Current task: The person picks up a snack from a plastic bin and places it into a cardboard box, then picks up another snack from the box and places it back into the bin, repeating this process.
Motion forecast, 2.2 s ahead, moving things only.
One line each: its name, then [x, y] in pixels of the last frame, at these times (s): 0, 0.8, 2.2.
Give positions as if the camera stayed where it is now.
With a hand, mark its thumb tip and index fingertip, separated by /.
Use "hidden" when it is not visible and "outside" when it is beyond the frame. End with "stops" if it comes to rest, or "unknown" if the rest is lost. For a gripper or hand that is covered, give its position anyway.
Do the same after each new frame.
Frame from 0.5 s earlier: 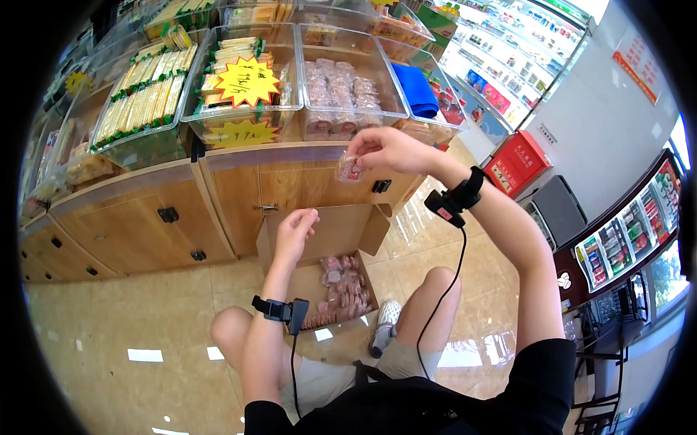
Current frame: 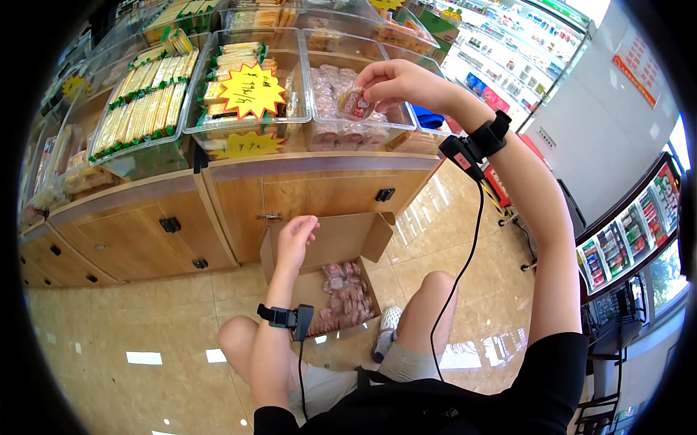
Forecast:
pink snack in clear wrapper: [355, 103] [336, 56] [323, 74]
right hand: [368, 95]/[359, 92] [344, 50]/[339, 49] [320, 79]/[317, 77]

